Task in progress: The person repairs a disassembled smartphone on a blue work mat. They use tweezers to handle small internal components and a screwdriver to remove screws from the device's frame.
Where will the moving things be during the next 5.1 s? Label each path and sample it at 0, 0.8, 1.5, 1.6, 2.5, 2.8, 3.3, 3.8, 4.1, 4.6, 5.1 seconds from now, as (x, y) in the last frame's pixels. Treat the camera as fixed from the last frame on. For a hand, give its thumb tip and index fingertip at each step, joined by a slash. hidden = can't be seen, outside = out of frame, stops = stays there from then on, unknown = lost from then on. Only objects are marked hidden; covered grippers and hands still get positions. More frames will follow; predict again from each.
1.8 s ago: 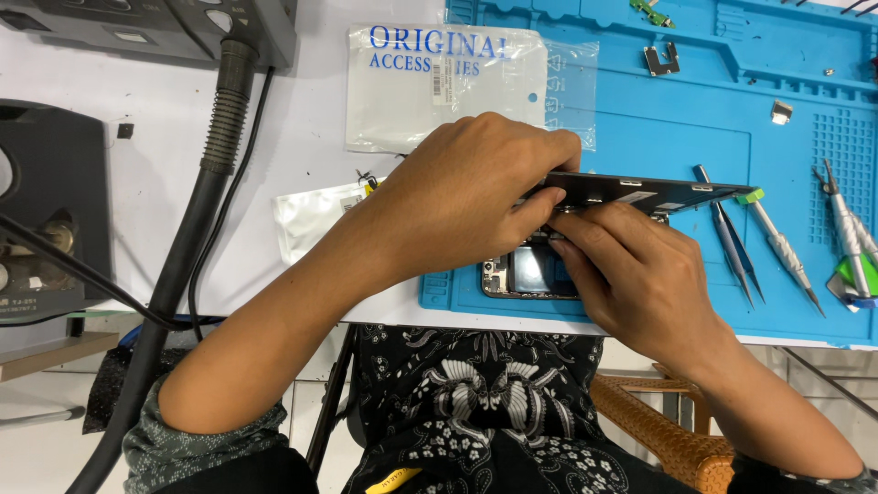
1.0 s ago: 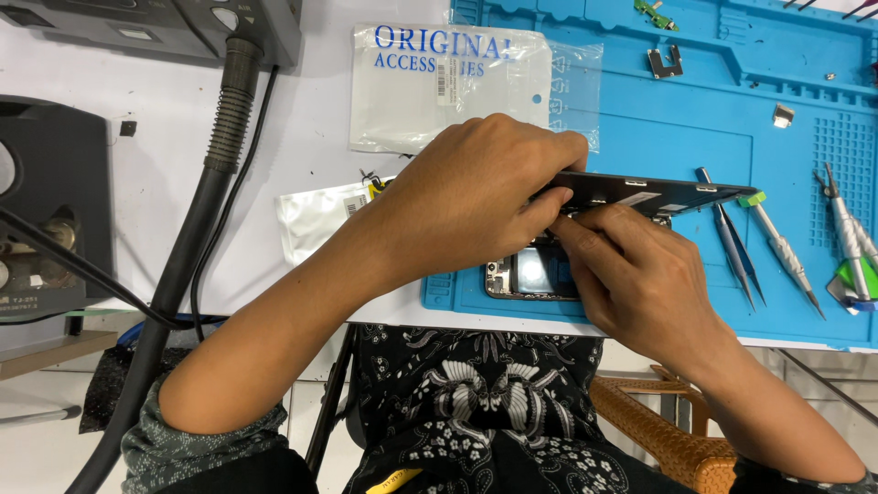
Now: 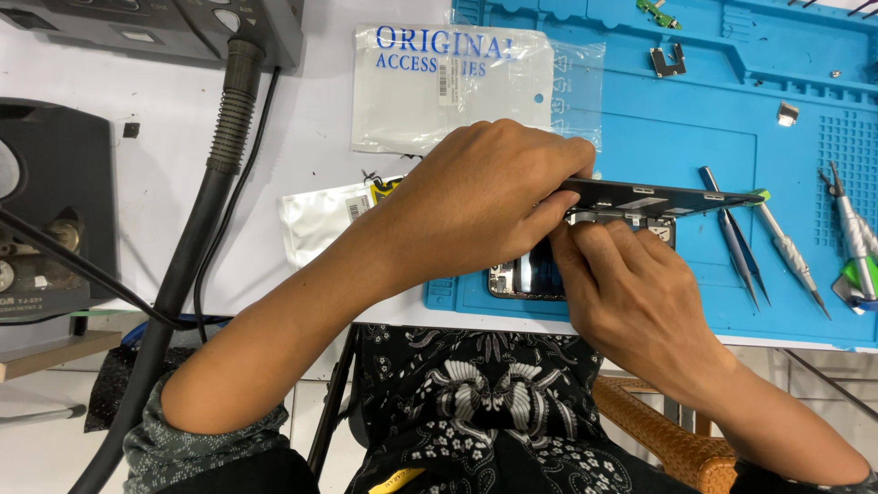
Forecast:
black smartphone display panel: (645, 198) (642, 191) (641, 186) (640, 186) (638, 191) (638, 193) (647, 187) (650, 179) (656, 178) (659, 179) (662, 175)
left hand: (567, 190)/(557, 193) (582, 187)/(557, 189) (572, 181)/(546, 189) (571, 181)/(545, 189) (568, 183)/(544, 194) (568, 184)/(543, 194) (569, 186)/(558, 187) (581, 183)/(583, 174) (587, 183)/(589, 170) (594, 183)/(599, 166) (595, 183)/(599, 165)
right hand: (591, 237)/(561, 227) (588, 242)/(554, 221) (576, 233)/(568, 229) (576, 235)/(566, 228) (581, 257)/(554, 227) (579, 252)/(559, 228) (640, 272)/(595, 227) (733, 279)/(695, 259) (719, 281)/(673, 263) (722, 281)/(673, 255) (825, 215)/(832, 192)

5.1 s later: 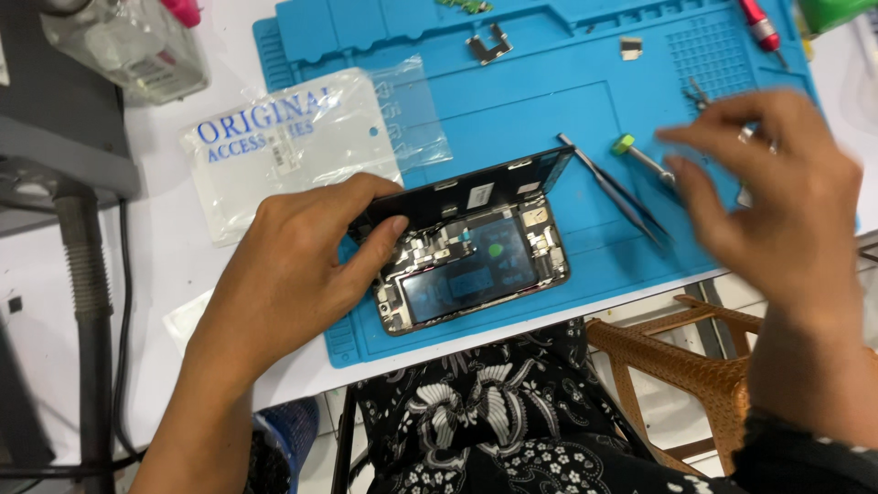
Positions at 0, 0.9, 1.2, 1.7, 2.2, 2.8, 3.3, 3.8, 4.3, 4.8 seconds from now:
small rectangular metal plate: (631, 48) (631, 48) (623, 55) (638, 41) (570, 229) (545, 245) (537, 250) stops
right hand: (668, 154)/(663, 132) (638, 95)/(638, 96) (641, 58)/(655, 59) (662, 32)/(672, 24) (582, 235)/(592, 238) (546, 260)/(566, 268) (539, 266)/(527, 237) (542, 256)/(533, 234) stops

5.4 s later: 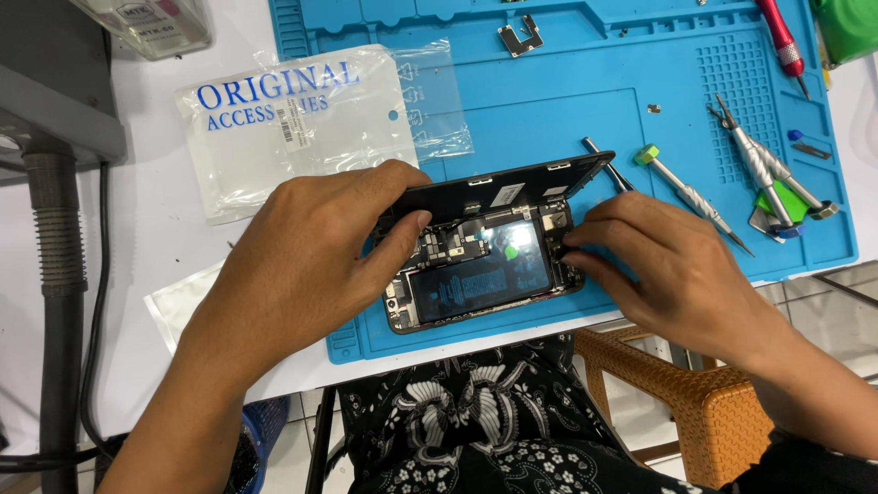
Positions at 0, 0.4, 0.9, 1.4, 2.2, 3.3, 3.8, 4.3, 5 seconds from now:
black smartphone display panel: (494, 191) (491, 190) (494, 187) (498, 185) (490, 200) (494, 202) (498, 196) (493, 194) (464, 207)
small rectangular metal plate: (561, 250) (645, 223) (635, 189) (704, 75) (582, 86) stops
U-shaped metal bracket: (521, 37) (521, 37) (521, 37) (521, 37) (521, 37) (521, 37) (520, 35) outside hidden
left hand: (420, 220)/(427, 202) (418, 218)/(426, 199) (423, 217)/(427, 193) (432, 214)/(435, 187) (427, 219)/(422, 202) (418, 220)/(418, 199) (417, 218)/(416, 199) (412, 217)/(412, 190) (402, 214)/(382, 228)
right hand: (569, 259)/(570, 242) (650, 213)/(649, 206) (651, 177)/(644, 170) (725, 63)/(712, 61) (628, 171)/(602, 146) (553, 258)/(520, 237) (534, 55)/(524, 18) (571, 13)/outside (435, 271)/(430, 266)

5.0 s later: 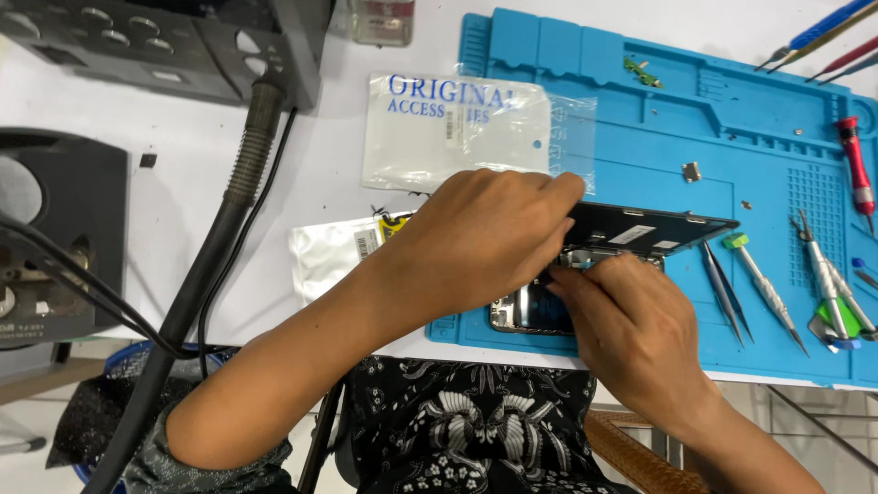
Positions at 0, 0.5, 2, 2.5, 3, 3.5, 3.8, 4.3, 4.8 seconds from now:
black smartphone display panel: (624, 229) (623, 231) (636, 222) (671, 228) (673, 235) (671, 236) (675, 236) (663, 227) (659, 228)
silver screwdriver with green cap: (766, 288) (766, 288) (766, 288) (787, 272) (847, 55) (809, 68) outside (805, 335) (782, 332)
left hand: (561, 222)/(541, 228) (557, 218)/(542, 226) (580, 226)/(588, 202) (620, 231)/(630, 212) (622, 235)/(627, 220) (618, 233)/(624, 219) (620, 231)/(629, 219) (612, 222)/(621, 211) (607, 223)/(614, 209)
right hand: (564, 279)/(560, 273) (562, 277)/(559, 274) (874, 288)/(869, 277) (778, 265)/(789, 264) (847, 30)/(845, 41) (809, 46)/(814, 52) outside (792, 332)/(787, 317) (747, 320)/(744, 303)

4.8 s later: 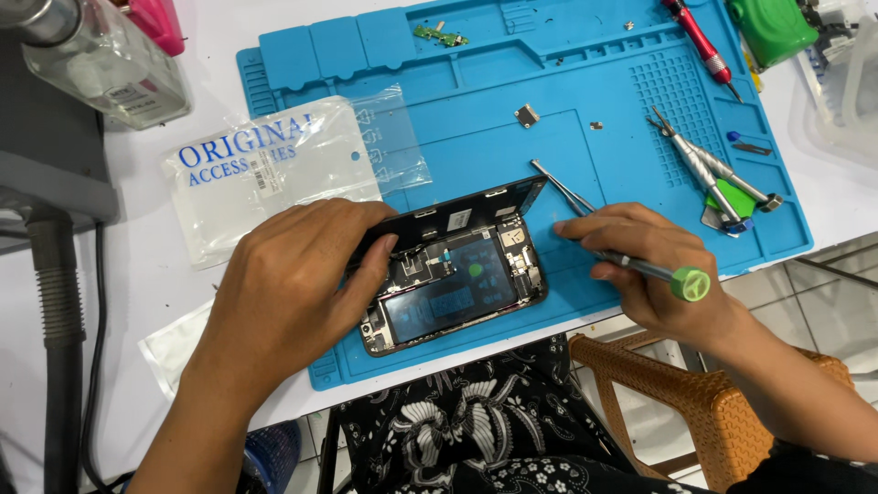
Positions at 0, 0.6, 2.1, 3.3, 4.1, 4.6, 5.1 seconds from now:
black smartphone display panel: (446, 220) (445, 220) (444, 222) (429, 225) stops
silver screwdriver with green cap: (632, 263) (675, 260) (695, 241) (551, 219) (531, 222) (535, 224) (538, 226)
left hand: (390, 237)/(391, 220) (389, 238)/(389, 222) (388, 240)/(390, 223) (400, 265)/(409, 254) (404, 260)/(399, 260) stops
right hand: (594, 265)/(590, 247) (633, 261)/(643, 251) (663, 249)/(663, 234) (533, 226)/(523, 216) (502, 228)/(497, 211) (503, 232)/(502, 214) (504, 236)/(504, 215)

